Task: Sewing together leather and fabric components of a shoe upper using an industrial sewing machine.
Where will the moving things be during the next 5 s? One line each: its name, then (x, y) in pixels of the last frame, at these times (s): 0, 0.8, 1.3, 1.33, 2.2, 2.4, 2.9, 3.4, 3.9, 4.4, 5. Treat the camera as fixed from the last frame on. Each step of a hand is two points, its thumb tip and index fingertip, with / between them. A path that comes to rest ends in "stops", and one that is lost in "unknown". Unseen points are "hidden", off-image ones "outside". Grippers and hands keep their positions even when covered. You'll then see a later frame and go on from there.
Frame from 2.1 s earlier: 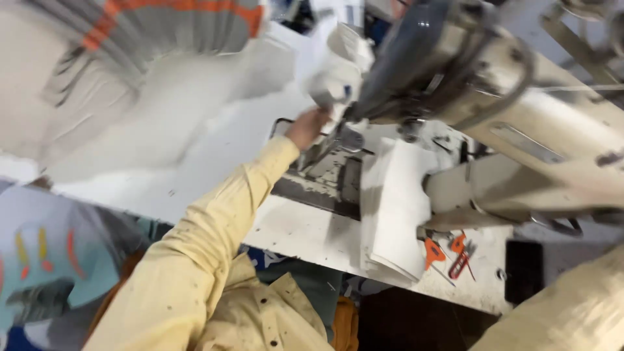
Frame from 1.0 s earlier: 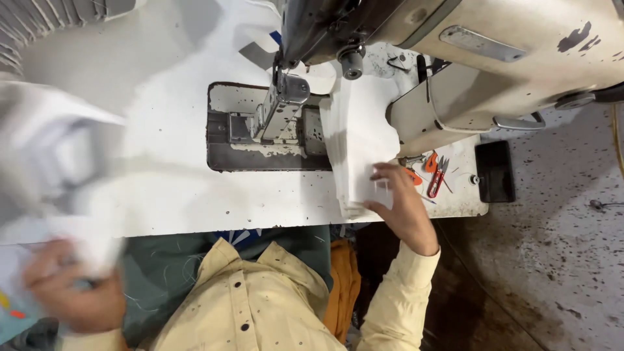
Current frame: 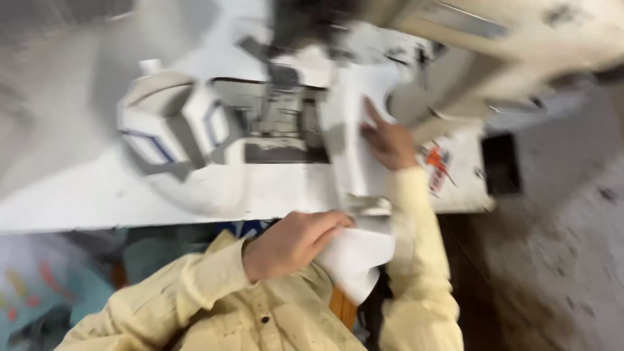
white shoe upper with blue stripes: (183, 141) (175, 118) (192, 126) (190, 126) (195, 116) (185, 120) (184, 123) (209, 86) (240, 35) (234, 35) (229, 34)
white fabric lining piece: (356, 255) (232, 203) (260, 229) (260, 230) (226, 191) (226, 194) (226, 199) (250, 176) (243, 136) (233, 132) (228, 133)
metal sewing machine lever: (517, 105) (517, 105) (517, 105) (517, 105) (517, 105) (517, 105) (517, 105) (517, 105) (517, 105) (517, 105) (487, 129)
left hand: (330, 223)/(343, 212) (194, 191)/(191, 182) (226, 241)/(224, 229) (226, 240)/(224, 228) (171, 185)/(171, 174) (187, 183)/(185, 173) (192, 184)/(189, 174) (218, 150)/(202, 115) (234, 93)/(231, 56) (234, 96)/(239, 84) (230, 94)/(233, 84)
right hand: (364, 135)/(371, 110) (212, 173)/(210, 157) (222, 172)/(216, 159) (223, 172)/(217, 159) (231, 176)/(224, 156) (234, 182)/(224, 158) (223, 172)/(214, 164) (254, 137)/(249, 130) (280, 107)/(290, 73) outside/(610, 66) (459, 143)/(512, 116)

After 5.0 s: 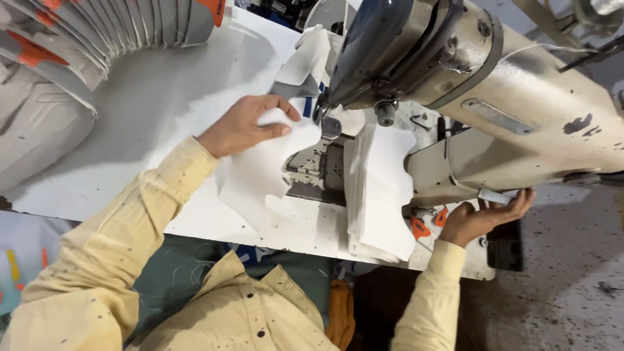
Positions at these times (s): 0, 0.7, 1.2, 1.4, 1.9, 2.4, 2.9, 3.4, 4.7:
white shoe upper with blue stripes: (297, 83) (270, 93) (286, 128) (285, 129) (272, 128) (291, 172) (286, 149) (290, 150) (279, 138)
white fabric lining piece: (268, 161) (288, 161) (303, 160) (299, 160) (297, 146) (290, 136) (295, 141) (298, 129) (288, 117)
metal sewing machine lever: (502, 197) (518, 190) stops
left hand: (290, 131)/(294, 123) (298, 143)/(291, 121) (297, 129)/(291, 107) (299, 118)/(295, 95) (292, 190)/(304, 164) (290, 170)/(283, 159) (296, 186)/(308, 165) (292, 166)/(302, 158) (284, 155)/(297, 142)
right hand: (473, 204)/(526, 190) (316, 180)/(310, 170) (330, 164)/(332, 168) (325, 165)/(329, 163) (330, 187)/(319, 180) (338, 172)/(304, 169) (314, 169)/(299, 184) (305, 161)/(288, 162) (289, 168)/(288, 150)

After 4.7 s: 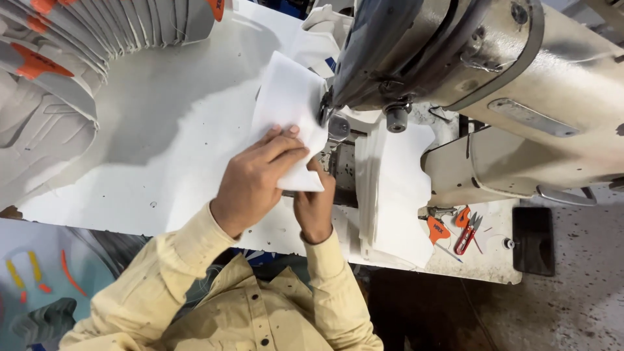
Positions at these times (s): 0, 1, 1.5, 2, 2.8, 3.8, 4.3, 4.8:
white shoe upper with blue stripes: (283, 141) (263, 145) (270, 133) (277, 131) (269, 106) (294, 136) (302, 133) (252, 38)
white fabric lining piece: (293, 117) (293, 130) (304, 116) (304, 112) (301, 89) (291, 91) (304, 82) (250, 10)
metal sewing machine lever: (566, 197) (566, 197) (566, 197) (566, 197) (566, 197) (547, 198) (576, 258) (576, 258)
left hand: (289, 163)/(303, 147) (326, 186)/(326, 164) (317, 166)/(323, 138) (312, 149)/(312, 139) (311, 130)/(303, 122) (315, 154)/(314, 133) (309, 153)/(270, 106) (262, 79)/(255, 70)
right hand: (297, 172)/(295, 152) (328, 177)/(332, 167) (324, 150)/(330, 143) (296, 173)/(295, 159) (297, 138)/(292, 132) (481, 206)/(529, 185) unknown

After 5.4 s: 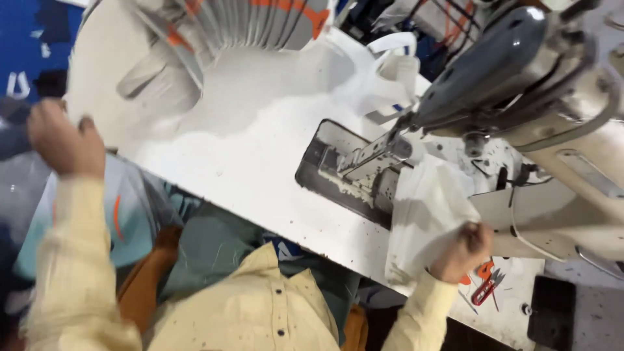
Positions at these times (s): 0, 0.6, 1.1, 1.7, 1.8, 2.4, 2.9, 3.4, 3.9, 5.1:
white shoe upper with blue stripes: (97, 88) (302, 158) (277, 171) (310, 195) (324, 196) (331, 167) (302, 146) (305, 148) (366, 107) (378, 99)
white fabric lining piece: (439, 214) (297, 257) (314, 250) (271, 244) (270, 242) (317, 224) (295, 212) (297, 205) (344, 182) (353, 158)
metal sewing machine lever: (575, 265) (575, 265) (575, 265) (575, 265) (575, 265) (575, 265) (575, 265) (575, 265) (575, 265) (593, 257)
left hand: (90, 121)/(72, 112) (287, 218)/(288, 206) (310, 249)/(307, 233) (285, 238)/(281, 227) (280, 233)/(273, 225) (309, 211)/(306, 206) (292, 205)/(292, 195) (295, 201)/(287, 186) (353, 158)/(363, 130) (364, 136)/(367, 130)
right hand: (471, 226)/(467, 226) (310, 231)/(299, 216) (292, 212)/(304, 193) (283, 215)/(289, 198) (297, 218)/(305, 196) (323, 224)/(326, 214) (311, 226)/(310, 195) (318, 200)/(305, 193) (370, 160)/(392, 144) (593, 265)/outside

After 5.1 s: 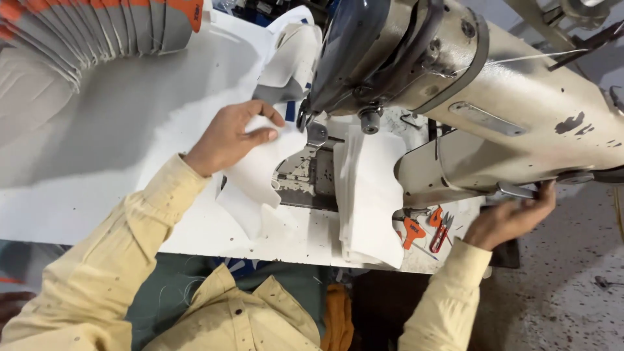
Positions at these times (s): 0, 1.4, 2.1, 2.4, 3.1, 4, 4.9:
white shoe upper with blue stripes: (278, 93) (247, 90) (258, 119) (256, 107) (283, 176) (281, 182) (261, 130)
white fabric lining piece: (261, 166) (272, 167) (290, 156) (291, 147) (282, 138) (282, 138) (281, 150)
left hand: (278, 133)/(279, 126) (277, 148)/(269, 124) (288, 121)/(287, 90) (278, 151)/(288, 119) (272, 180)/(277, 166) (271, 184)/(279, 171) (271, 200)/(295, 181)
right hand: (527, 195)/(555, 182) (298, 186)/(293, 180) (318, 164)/(324, 166) (306, 188)/(325, 164) (314, 180)/(296, 198) (312, 178)/(311, 167) (310, 178)/(295, 186)

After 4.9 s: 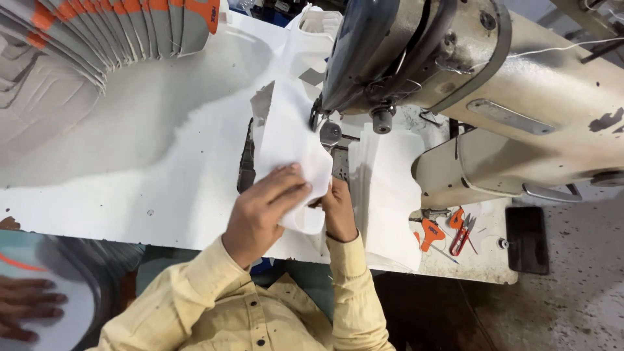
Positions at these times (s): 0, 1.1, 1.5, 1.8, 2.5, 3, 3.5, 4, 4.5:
white shoe upper with blue stripes: (273, 132) (274, 135) (276, 137) (275, 130) (267, 126) (258, 149) (266, 153) (262, 141) (262, 147)
white fabric lining piece: (293, 151) (297, 96) (286, 122) (289, 121) (288, 112) (283, 135) (295, 129) (296, 122) (294, 120)
left hand: (282, 203)/(307, 185) (285, 122)/(293, 106) (274, 171)/(293, 155) (281, 174)/(300, 154) (284, 153)/(299, 139) (296, 190)/(300, 171) (320, 180)/(323, 163) (300, 160)/(305, 141) (305, 167)/(307, 156)
right hand: (323, 179)/(308, 187) (305, 131)/(275, 131) (305, 154)/(291, 146) (300, 181)/(304, 160) (284, 160)/(289, 144) (310, 193)/(315, 176) (329, 172)/(334, 161) (308, 162)/(316, 150) (292, 177)/(290, 173)

